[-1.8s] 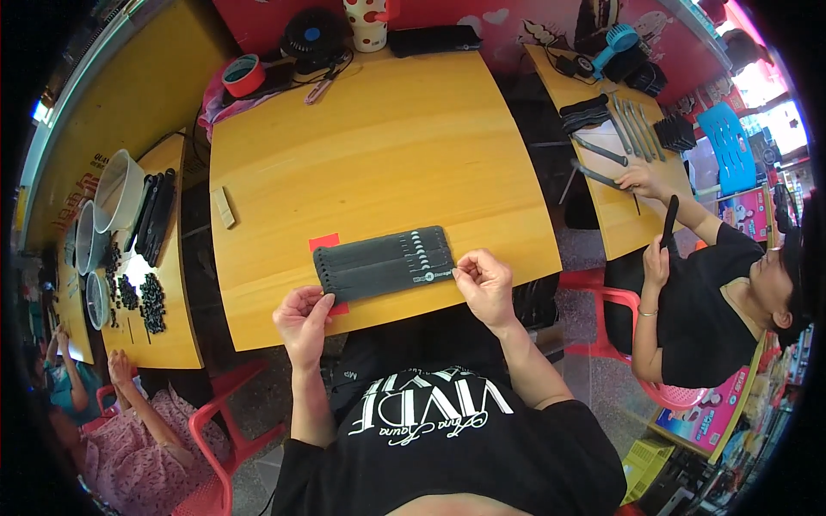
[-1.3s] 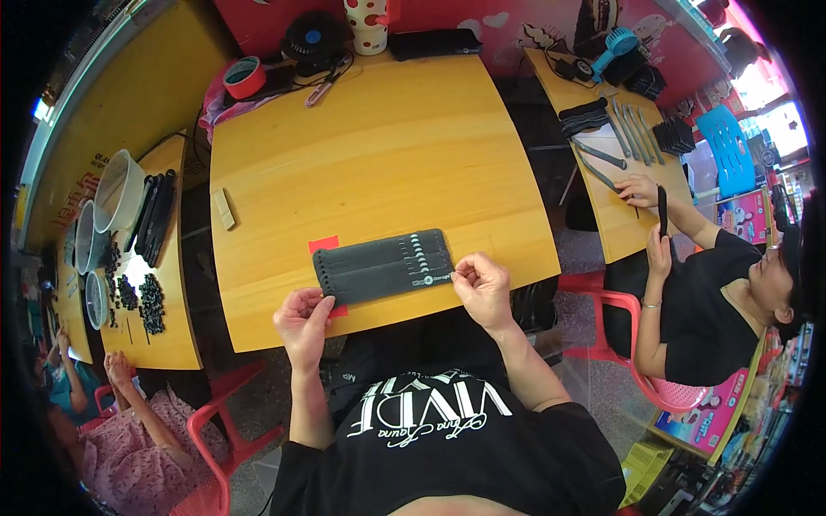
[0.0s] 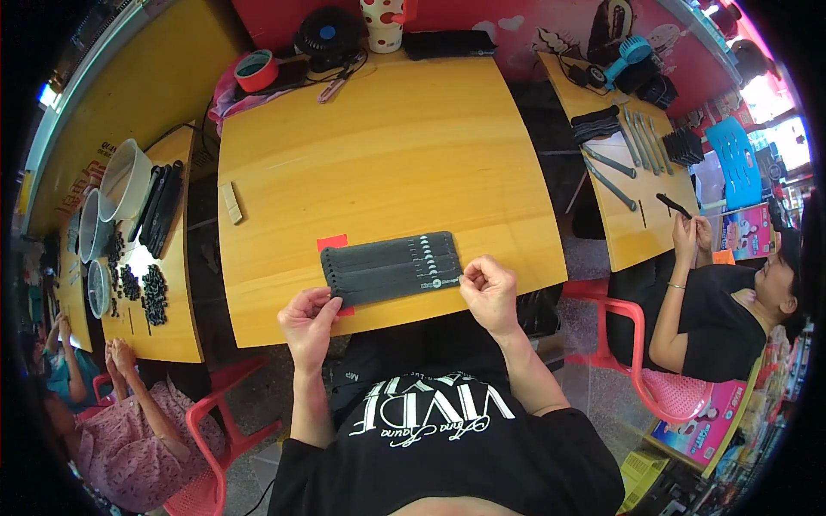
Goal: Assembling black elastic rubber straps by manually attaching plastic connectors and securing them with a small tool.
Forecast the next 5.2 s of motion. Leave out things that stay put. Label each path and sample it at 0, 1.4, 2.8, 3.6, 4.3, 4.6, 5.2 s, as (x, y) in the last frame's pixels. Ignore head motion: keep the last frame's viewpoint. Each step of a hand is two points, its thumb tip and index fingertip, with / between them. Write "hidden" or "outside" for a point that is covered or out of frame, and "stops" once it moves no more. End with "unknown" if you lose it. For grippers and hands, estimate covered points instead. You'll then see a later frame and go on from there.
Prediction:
black rubber strap with white logo: (399, 292) (415, 301) (535, 307) (406, 309) (403, 293) stops
left hand: (337, 300)/(331, 292) (391, 359)/(389, 355) (590, 355)/(600, 352) (344, 315)/(338, 312) (340, 301)/(335, 299) stops
right hand: (464, 277)/(468, 279) (467, 274)/(471, 278) (565, 297)/(543, 285) (473, 294)/(470, 288) (470, 283)/(468, 278) stops

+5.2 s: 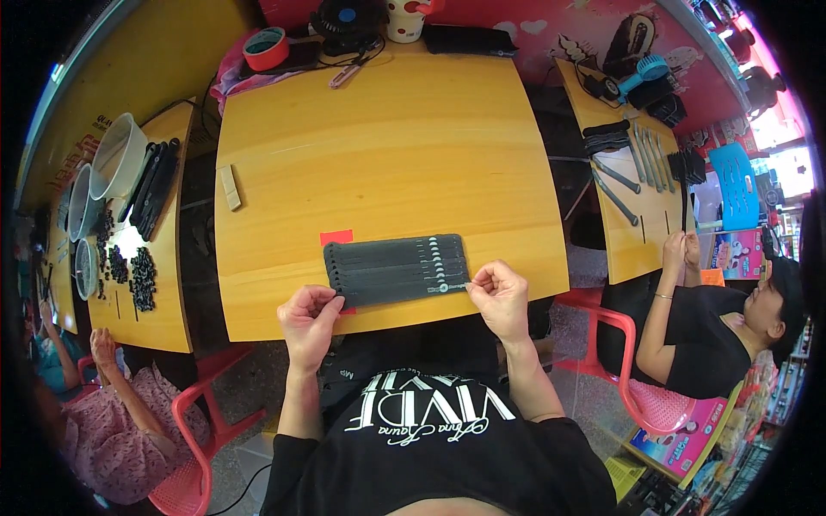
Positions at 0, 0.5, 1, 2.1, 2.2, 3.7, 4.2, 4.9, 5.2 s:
left hand: (339, 299)/(333, 297) (340, 297)/(336, 295) (344, 296)/(337, 295) (345, 296)/(332, 290) (345, 296)/(331, 289) (409, 280)/(384, 224) (397, 266)/(363, 214) (339, 251)/(326, 237) (334, 247)/(322, 238)
right hand: (471, 284)/(477, 284) (471, 283)/(478, 284) (472, 282)/(481, 284) (472, 281)/(482, 283) (472, 281)/(482, 283) (458, 233)/(463, 214) (478, 231)/(473, 215) (476, 248)/(477, 237) (475, 250)/(477, 239)

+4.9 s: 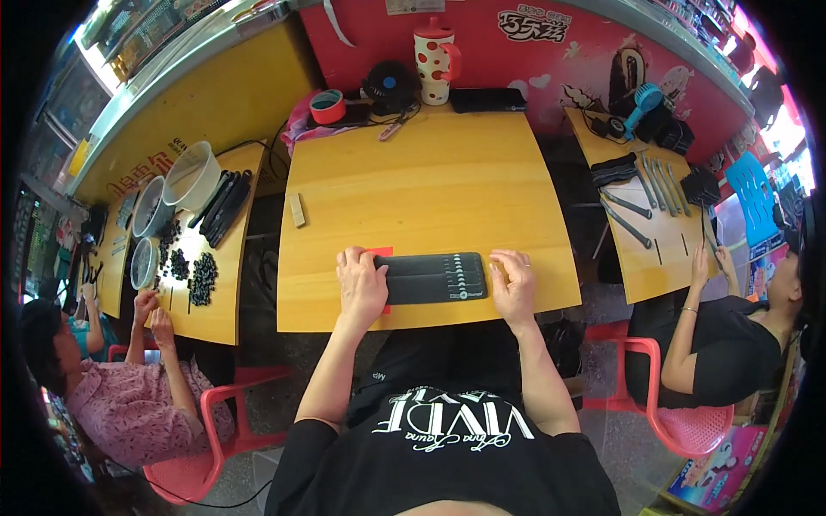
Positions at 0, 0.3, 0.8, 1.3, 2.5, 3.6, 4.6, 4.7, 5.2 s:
bundle of black rubber straps: (430, 279) (424, 281) (440, 278) (440, 280) (462, 215) (449, 216) stops
left hand: (382, 268)/(372, 256) (378, 265)/(368, 259) (400, 305)/(401, 302) (395, 290)/(402, 281) (464, 206)/(462, 172) (466, 277)/(455, 223) (464, 280)/(460, 235) (464, 283)/(460, 238) (460, 281)/(455, 240)
right hand: (495, 267)/(495, 257) (495, 269)/(495, 258) (493, 267)/(493, 257) (485, 264)/(486, 258) (489, 202)/(496, 198) (502, 194)/(511, 188) (497, 202)/(511, 184) stops

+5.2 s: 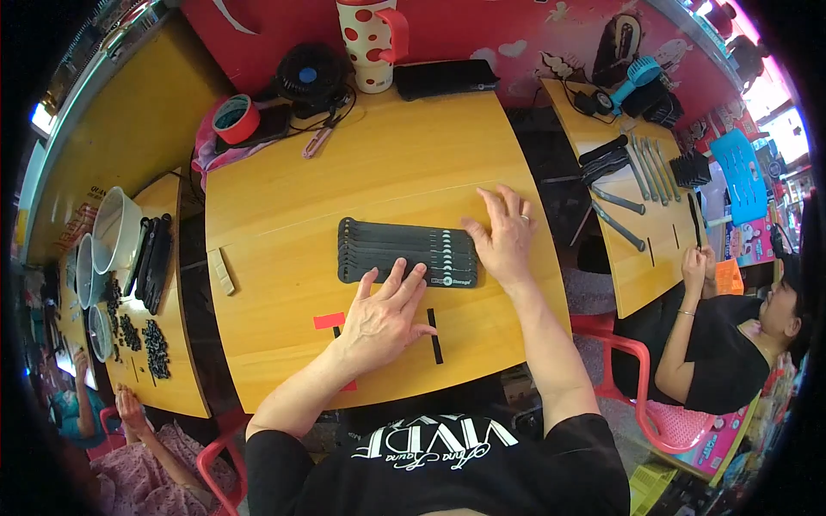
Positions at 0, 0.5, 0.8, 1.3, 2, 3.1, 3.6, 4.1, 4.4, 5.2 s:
bundle of black rubber straps: (407, 253) (403, 252) (405, 252) (408, 253) (385, 244) (387, 249) (399, 229) (442, 170) (457, 79) (421, 72)
left hand: (431, 334)/(419, 283) (433, 331)/(420, 283) (433, 328)/(419, 285) (403, 286)/(388, 246) (354, 245)/(325, 216) (346, 250)/(316, 228) (332, 219)/(329, 207) (392, 179)/(397, 175) (417, 89)/(422, 91) (389, 73)/(392, 73)
right hand: (464, 220)/(484, 192) (458, 226)/(479, 192) (459, 228)/(486, 185) (462, 223)/(484, 189) (479, 204)/(489, 184) (440, 222)/(452, 205) (447, 221)/(447, 201) (524, 170)/(504, 171) (513, 173)/(499, 175) (487, 177)/(487, 176)

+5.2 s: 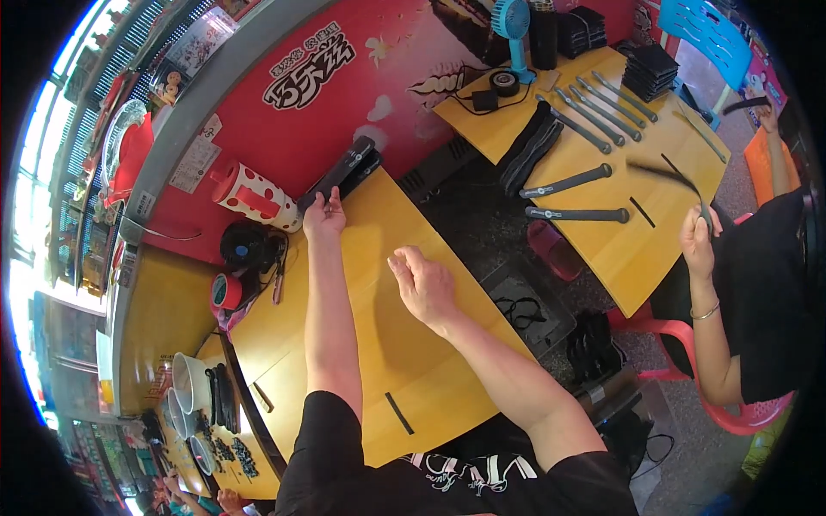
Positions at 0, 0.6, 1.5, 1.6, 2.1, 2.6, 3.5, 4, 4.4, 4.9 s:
bundle of black rubber straps: (339, 175) (338, 177) (342, 175) (340, 176) (347, 174) (343, 178) (342, 178) (364, 225) (353, 249) (354, 254)
bundle of black rubber straps: (347, 184) hidden hidden hidden hidden hidden hidden (369, 233) (368, 277) (369, 279)
left hand: (314, 195)/(319, 191) (312, 198)/(318, 192) (355, 188)/(341, 162) (348, 184)/(337, 166) (341, 181)/(342, 157) (338, 186)/(337, 162) (343, 193)/(338, 177) (360, 246)/(357, 223) (343, 260)/(347, 246) (350, 262)/(349, 251)
right hand: (392, 261)/(400, 255) (391, 263)/(399, 255) (392, 267)/(401, 254) (390, 270)/(400, 258) (393, 269)/(403, 262) (395, 273)/(402, 260) (392, 281)/(397, 271) (391, 303)/(386, 298) (384, 301)/(379, 290) (381, 307)/(379, 287)

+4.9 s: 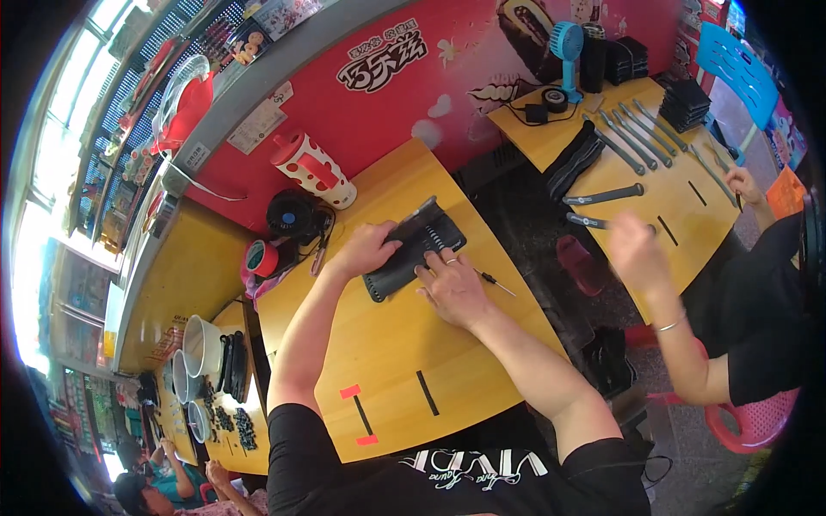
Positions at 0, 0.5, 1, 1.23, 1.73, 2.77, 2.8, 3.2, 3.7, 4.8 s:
bundle of black rubber straps: (404, 236) (406, 234) (395, 208) (391, 210) (396, 210) (394, 202) (394, 204) (396, 202) (395, 202) (385, 204)
left hand: (397, 244)/(397, 234) (399, 253)/(400, 226) (402, 224)/(385, 197) (409, 251)/(398, 224) (402, 227)/(386, 198) (400, 220)/(388, 188) (400, 221)/(389, 189) (398, 226)/(387, 187) (398, 227)/(388, 186) (386, 225)/(377, 191)
right hand: (423, 289)/(424, 270) (427, 291)/(424, 272) (427, 294)/(426, 283) (428, 290)/(428, 286) (427, 297)/(426, 288) (427, 296)/(425, 286) (428, 296)/(425, 286) (428, 297)/(425, 286) (427, 298)/(424, 286) (427, 272)/(427, 248)

